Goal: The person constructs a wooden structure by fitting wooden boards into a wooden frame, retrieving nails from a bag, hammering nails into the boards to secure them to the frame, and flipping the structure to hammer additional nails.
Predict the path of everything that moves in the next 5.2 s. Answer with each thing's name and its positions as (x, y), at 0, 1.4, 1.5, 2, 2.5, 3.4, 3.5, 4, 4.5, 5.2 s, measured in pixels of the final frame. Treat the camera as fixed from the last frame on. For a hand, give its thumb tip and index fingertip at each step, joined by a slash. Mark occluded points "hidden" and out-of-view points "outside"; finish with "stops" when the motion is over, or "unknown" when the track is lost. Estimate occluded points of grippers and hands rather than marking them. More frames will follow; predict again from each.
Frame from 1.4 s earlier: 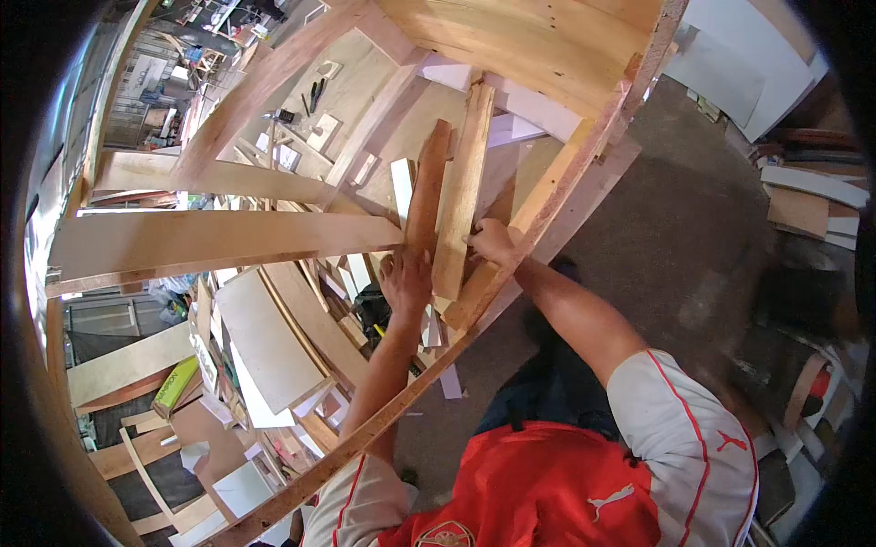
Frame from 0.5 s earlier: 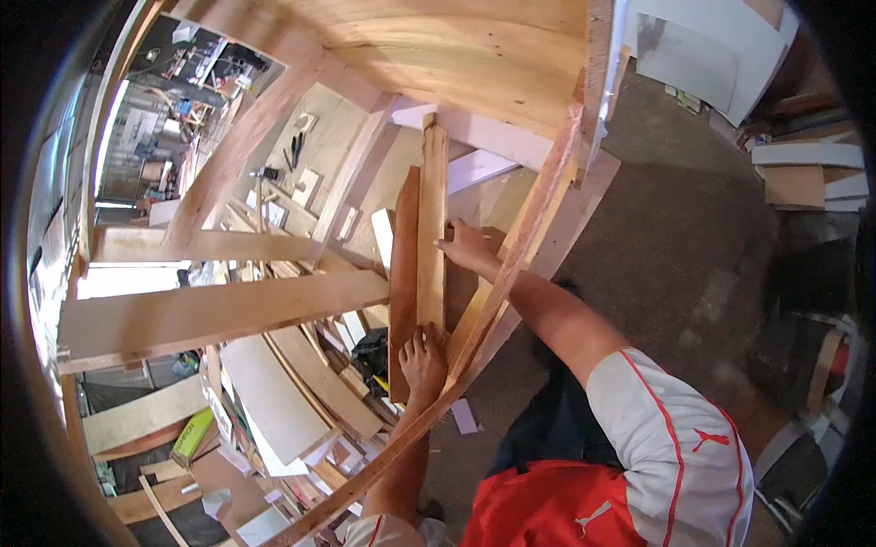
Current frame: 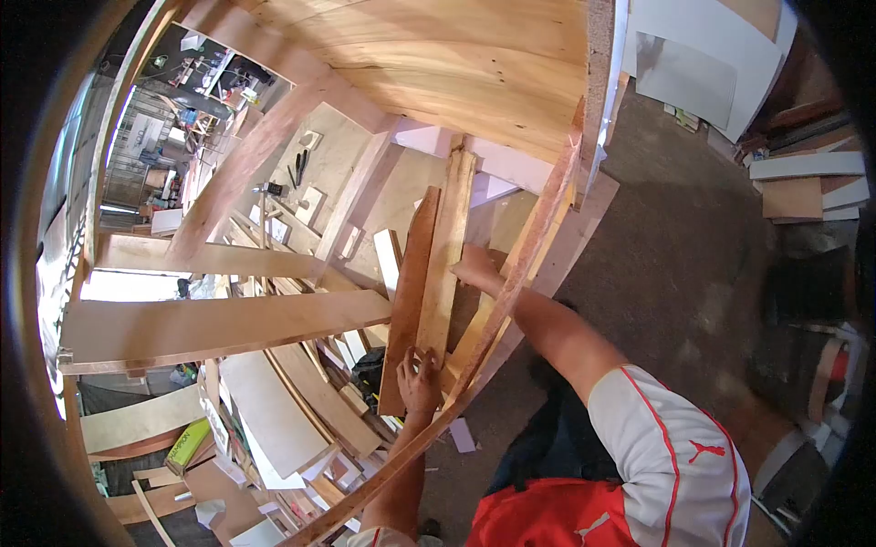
reddish-brown wooden board: (409, 298) (408, 300) (408, 300) (408, 300) (408, 300) (407, 297) (402, 297) (419, 284) (474, 274) (486, 276)
pale yellow wooden board: (446, 253) (442, 251) (442, 250) (442, 253) (439, 259) (441, 268) (440, 269) (430, 340) (430, 312) (432, 307)
left hand: (433, 368)/(426, 351) (452, 368)/(441, 348) (452, 369)/(441, 348) (444, 374)/(425, 356) (431, 379)/(415, 365) (390, 379)/(379, 379) (384, 387)/(373, 386) (386, 380)/(382, 378) (411, 349)/(410, 351) (418, 360)/(394, 353)
right hand: (450, 267)/(453, 261) (445, 262)/(460, 235) (443, 270)/(456, 254) (443, 269)/(450, 259) (441, 276)/(445, 266) (445, 291)/(445, 279) (443, 297)/(444, 287) (442, 295)/(442, 298) (481, 254)/(480, 254) (501, 246)/(494, 248)

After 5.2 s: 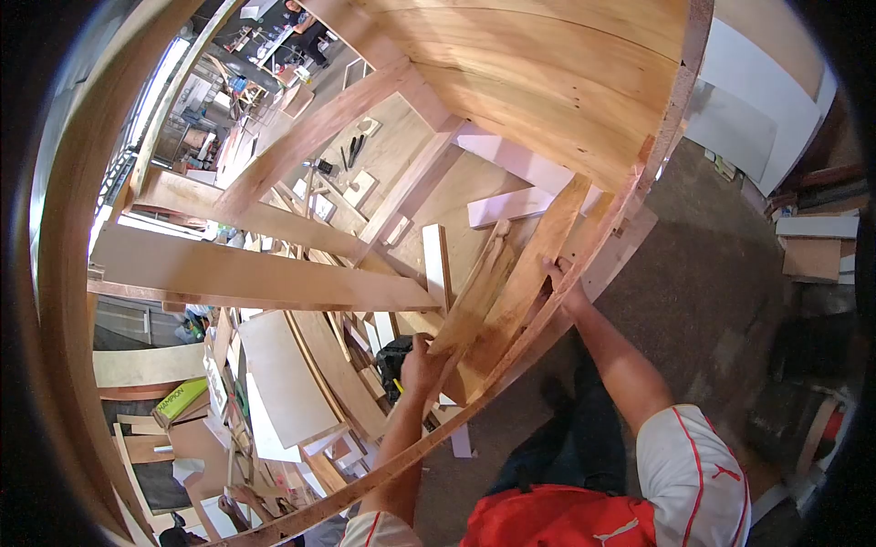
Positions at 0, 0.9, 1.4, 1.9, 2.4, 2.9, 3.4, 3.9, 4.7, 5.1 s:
reddish-brown wooden board: (524, 284) (492, 261) (491, 262) (484, 254) (488, 250) (487, 252) (480, 256) (489, 254) (485, 270) (484, 268)
pale yellow wooden board: (472, 304) (339, 386) (335, 376) (352, 385) stops
left hand: (451, 352)/(428, 341) (330, 428)/(326, 439) (329, 386)/(323, 395) (462, 360)/(443, 339) (462, 357)/(448, 341) (471, 357)/(450, 343) (454, 349)/(444, 351) (460, 347)/(446, 345) (455, 357)/(443, 350) (462, 355)/(445, 352)
right hand: (547, 257)/(539, 258) (499, 235)/(506, 232) (487, 269)/(495, 260) (481, 266)/(494, 255) (487, 271)/(486, 246) (492, 238)/(496, 240) (477, 261)/(481, 233) (480, 266)/(482, 237) (480, 268)/(477, 234) (481, 282)/(473, 249)

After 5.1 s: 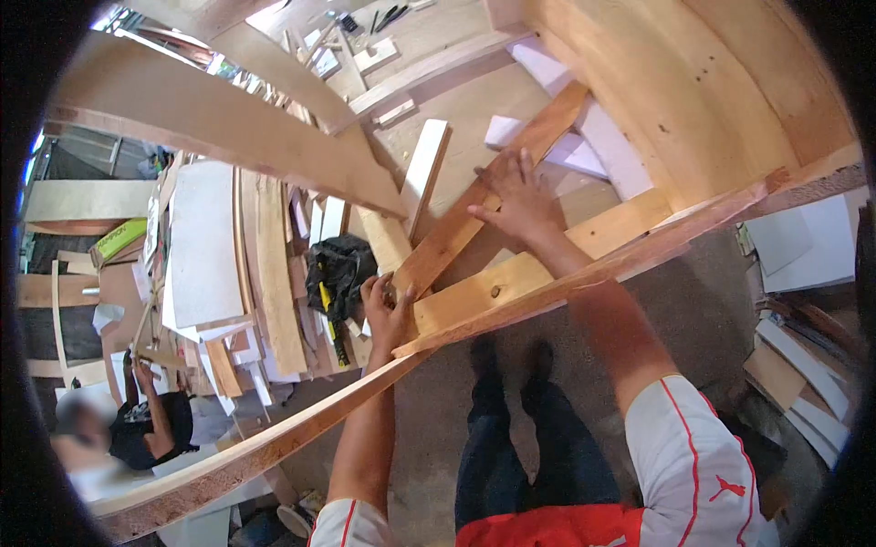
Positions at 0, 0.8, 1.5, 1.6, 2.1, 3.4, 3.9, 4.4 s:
hammer with yellow and black handle: (327, 299) (327, 299) (327, 299) (327, 299) hidden (302, 290) (291, 276) (276, 272)
left hand: (410, 289)/(391, 276) (410, 289)/(392, 273) (413, 289)/(394, 275) (412, 290)/(394, 275) (413, 304)/(388, 277) (331, 338)/(323, 331) (315, 310)/(304, 300) (317, 318)/(315, 302)
right hand: (472, 211)/(480, 167) (473, 213)/(482, 169) (483, 225)/(498, 182) (483, 225)/(497, 182) (480, 268)/(490, 222) (314, 300)/(309, 290) (339, 288)/(341, 280) (354, 288)/(358, 279)

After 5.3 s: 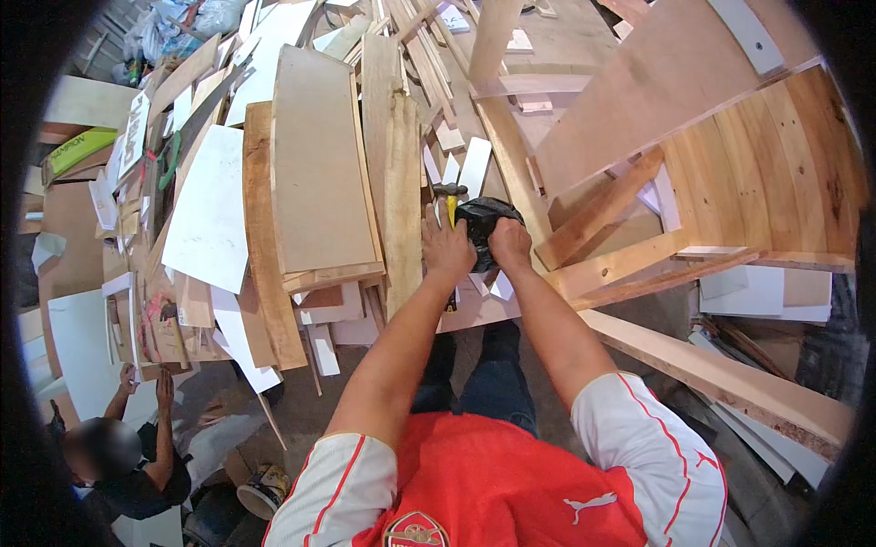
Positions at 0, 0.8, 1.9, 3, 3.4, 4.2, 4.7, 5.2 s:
left hand: (466, 241)/(461, 224) (477, 254)/(473, 240) (486, 265)/(481, 251) (482, 247)/(476, 243) (476, 244)/(473, 239) (462, 229)/(462, 228) (463, 230)/(460, 228) (476, 232)/(468, 228)

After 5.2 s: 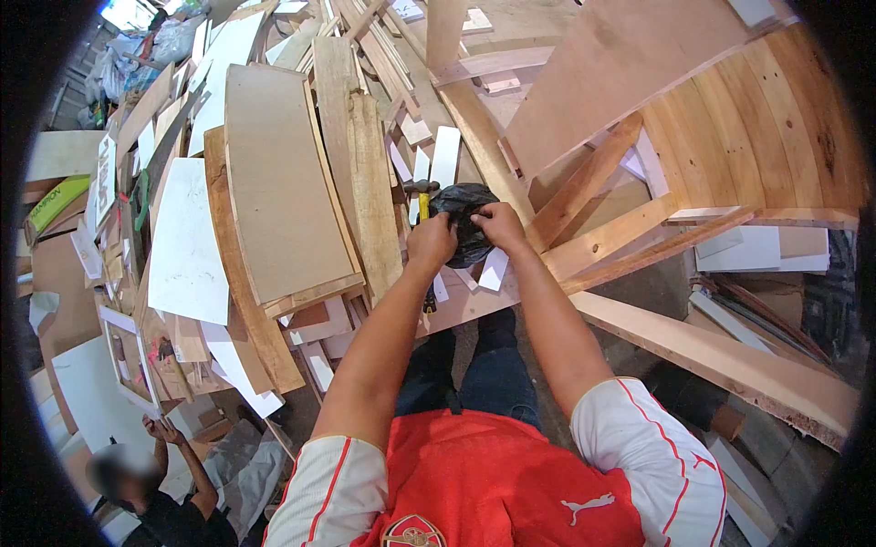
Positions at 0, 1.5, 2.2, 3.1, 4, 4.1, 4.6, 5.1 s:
left hand: (453, 225)/(445, 222) (462, 209)/(471, 218) (476, 253)/(468, 260) (475, 258)/(470, 261) (480, 273)/(474, 272) (480, 273)/(474, 272) (467, 249)/(464, 256) (465, 243)/(460, 240)
right hand: (472, 218)/(477, 219) (464, 214)/(467, 229) (486, 237)/(489, 235) (478, 230)/(484, 226) (490, 239)/(493, 235) (490, 237)/(491, 236) (480, 232)/(482, 229) (476, 243)/(477, 227)

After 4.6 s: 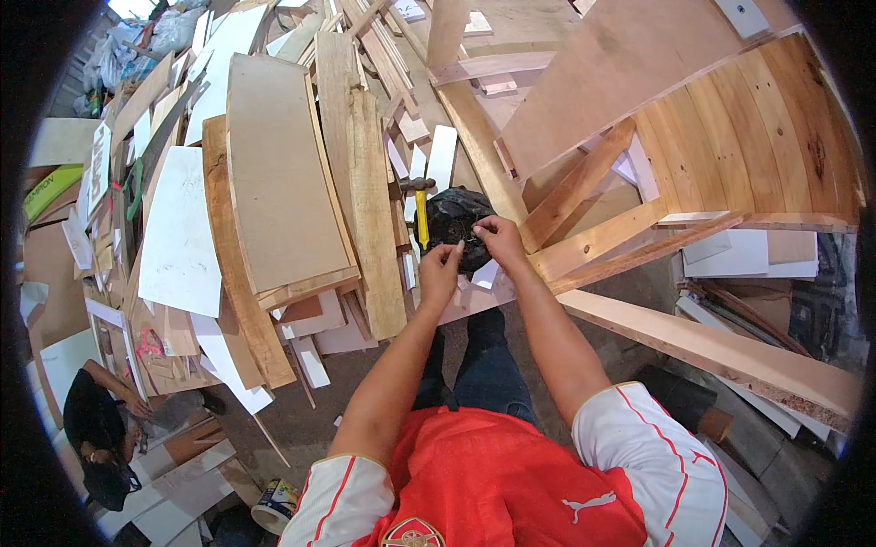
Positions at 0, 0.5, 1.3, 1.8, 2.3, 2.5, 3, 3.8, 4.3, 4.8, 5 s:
hammer with yellow and black handle: (423, 220) (423, 220) (423, 222) (433, 222) (533, 345) (600, 366) (655, 319) (641, 219) (638, 181) (643, 164) (645, 164)
small bunch of nails: (458, 248) (458, 243) (411, 253) (411, 273) (515, 369) (583, 379) (665, 295) (624, 135) (569, 131) (564, 141) (560, 131)
left hand: (462, 246)/(459, 253) (460, 240)/(455, 237) (414, 252)/(412, 251) (418, 273)/(416, 270) (520, 369)/(517, 366) (587, 380)/(582, 376) (670, 297)/(662, 292) (633, 138)/(621, 137) (576, 128)/(565, 131) (566, 140)/(559, 138) (564, 131)/(557, 130)
right hand: (474, 230)/(476, 228) (470, 240)/(471, 225) (422, 258)/(439, 249) (435, 252)/(449, 243) (550, 373)/(546, 358) (609, 389)/(605, 379) (655, 341)/(653, 330) (645, 242)/(642, 231) (641, 199)/(637, 185) (646, 179)/(638, 168) (644, 182)/(639, 170)

